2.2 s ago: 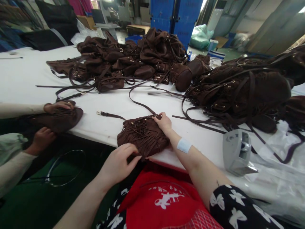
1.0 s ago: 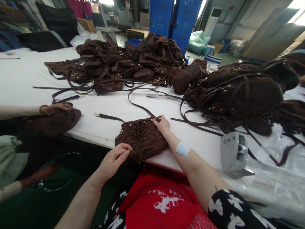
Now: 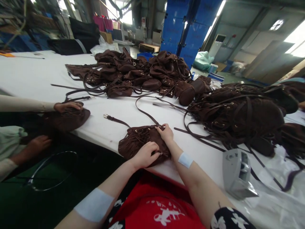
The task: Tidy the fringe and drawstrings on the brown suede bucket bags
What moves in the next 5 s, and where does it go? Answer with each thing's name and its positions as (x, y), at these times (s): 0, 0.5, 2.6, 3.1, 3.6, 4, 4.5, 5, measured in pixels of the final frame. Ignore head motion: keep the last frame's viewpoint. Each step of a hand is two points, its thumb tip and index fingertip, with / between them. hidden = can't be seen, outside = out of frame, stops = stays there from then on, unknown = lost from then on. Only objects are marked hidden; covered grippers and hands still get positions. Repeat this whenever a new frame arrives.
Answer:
brown suede fringed bucket bag: (144, 142) (146, 145) (165, 148) (164, 148) (161, 149) stops
left hand: (160, 154)/(158, 156) (134, 153)/(134, 160) (146, 168)/(149, 164) (146, 170)/(149, 163) (144, 173)/(146, 165) (151, 163)/(156, 160) (134, 186)/(136, 190) (105, 217)/(111, 216)

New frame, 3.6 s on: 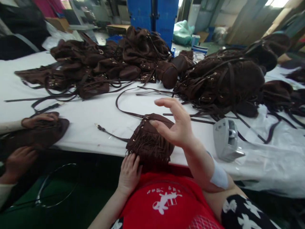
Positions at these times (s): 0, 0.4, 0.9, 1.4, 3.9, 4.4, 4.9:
brown suede fringed bucket bag: (152, 138) (150, 137) (150, 138) (151, 136) hidden hidden (158, 129)
left hand: (139, 165)/(140, 157) (144, 155)/(148, 150) (131, 180)/(134, 183) (111, 214)/(119, 211) unknown
right hand: (153, 124)/(155, 104) (148, 135)/(147, 124) (147, 134)/(145, 122) (148, 131)/(147, 120) unknown

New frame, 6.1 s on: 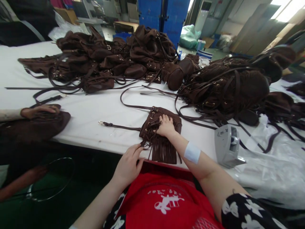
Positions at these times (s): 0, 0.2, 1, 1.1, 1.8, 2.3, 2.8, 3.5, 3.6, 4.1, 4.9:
left hand: (142, 158)/(144, 150) (148, 143)/(151, 141) (132, 189)/(128, 199) (131, 180)/(131, 184) (134, 158)/(137, 159) (131, 158)/(133, 159) (146, 169)/(147, 168) (147, 138)/(149, 139) (145, 140)/(146, 141) (159, 169)/(163, 167) (129, 188)/(133, 191)

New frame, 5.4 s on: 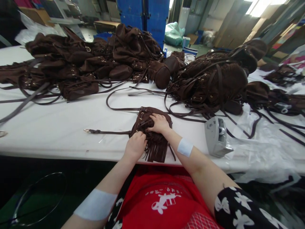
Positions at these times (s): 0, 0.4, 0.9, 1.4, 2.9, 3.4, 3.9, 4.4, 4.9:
brown suede fringed bucket bag: (152, 129) (151, 129) (152, 129) (152, 129) (148, 128) (141, 131) (139, 133) stops
left hand: (146, 140)/(145, 140) (142, 147)/(142, 148) (145, 168)/(138, 177) (127, 161)/(126, 158) (135, 181)/(141, 174) (124, 197)/(131, 185) (126, 198)/(127, 198) (127, 172)/(128, 183) (145, 186)/(138, 161)
right hand: (147, 129)/(150, 116) (146, 129)/(150, 117) (147, 130)/(149, 117) (146, 130)/(148, 118) (142, 128)/(147, 118) (143, 127)/(145, 118) stops

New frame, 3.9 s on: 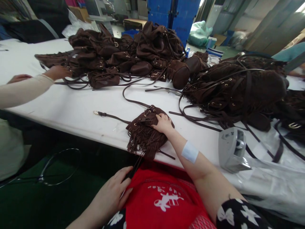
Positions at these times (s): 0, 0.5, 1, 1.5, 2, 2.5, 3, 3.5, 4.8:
brown suede fringed bucket bag: (150, 128) (149, 129) (149, 129) (150, 128) (148, 128) (146, 127) (155, 121) (154, 125) (158, 121)
left hand: (130, 186)/(130, 186) (134, 162)/(133, 173) (148, 179)/(145, 155) (143, 170)/(146, 173) (131, 182)/(138, 176) (135, 179)/(137, 180) (124, 178)/(120, 184) (154, 145)/(156, 140) (119, 154)/(124, 152)
right hand: (152, 126)/(156, 115) (152, 125)/(156, 115) (152, 125)/(156, 115) (152, 125)/(156, 115) (150, 125)/(156, 116) (143, 147)/(139, 146) (153, 133)/(151, 132) (141, 178)/(146, 175) (152, 134)/(151, 135)

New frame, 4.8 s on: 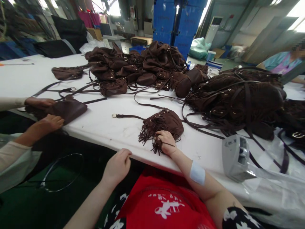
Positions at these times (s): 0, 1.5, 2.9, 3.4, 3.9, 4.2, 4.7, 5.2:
brown suede fringed bucket bag: (162, 127) (154, 131) (158, 139) (156, 139) (160, 142) (161, 141) (153, 139) (151, 136)
left hand: (125, 157)/(130, 156) (149, 156)/(149, 161) (155, 153)/(160, 144) (172, 146)/(172, 150) (173, 154)/(171, 151) (164, 163)/(160, 158) (152, 149)/(151, 149) (138, 172)/(136, 176)
right hand: (156, 139)/(155, 140) (149, 144)/(149, 144) (169, 144)/(168, 146) (171, 138)/(175, 146) (171, 144)/(166, 140) (165, 157)/(156, 149) (155, 149)/(143, 143) (151, 155)/(143, 142)

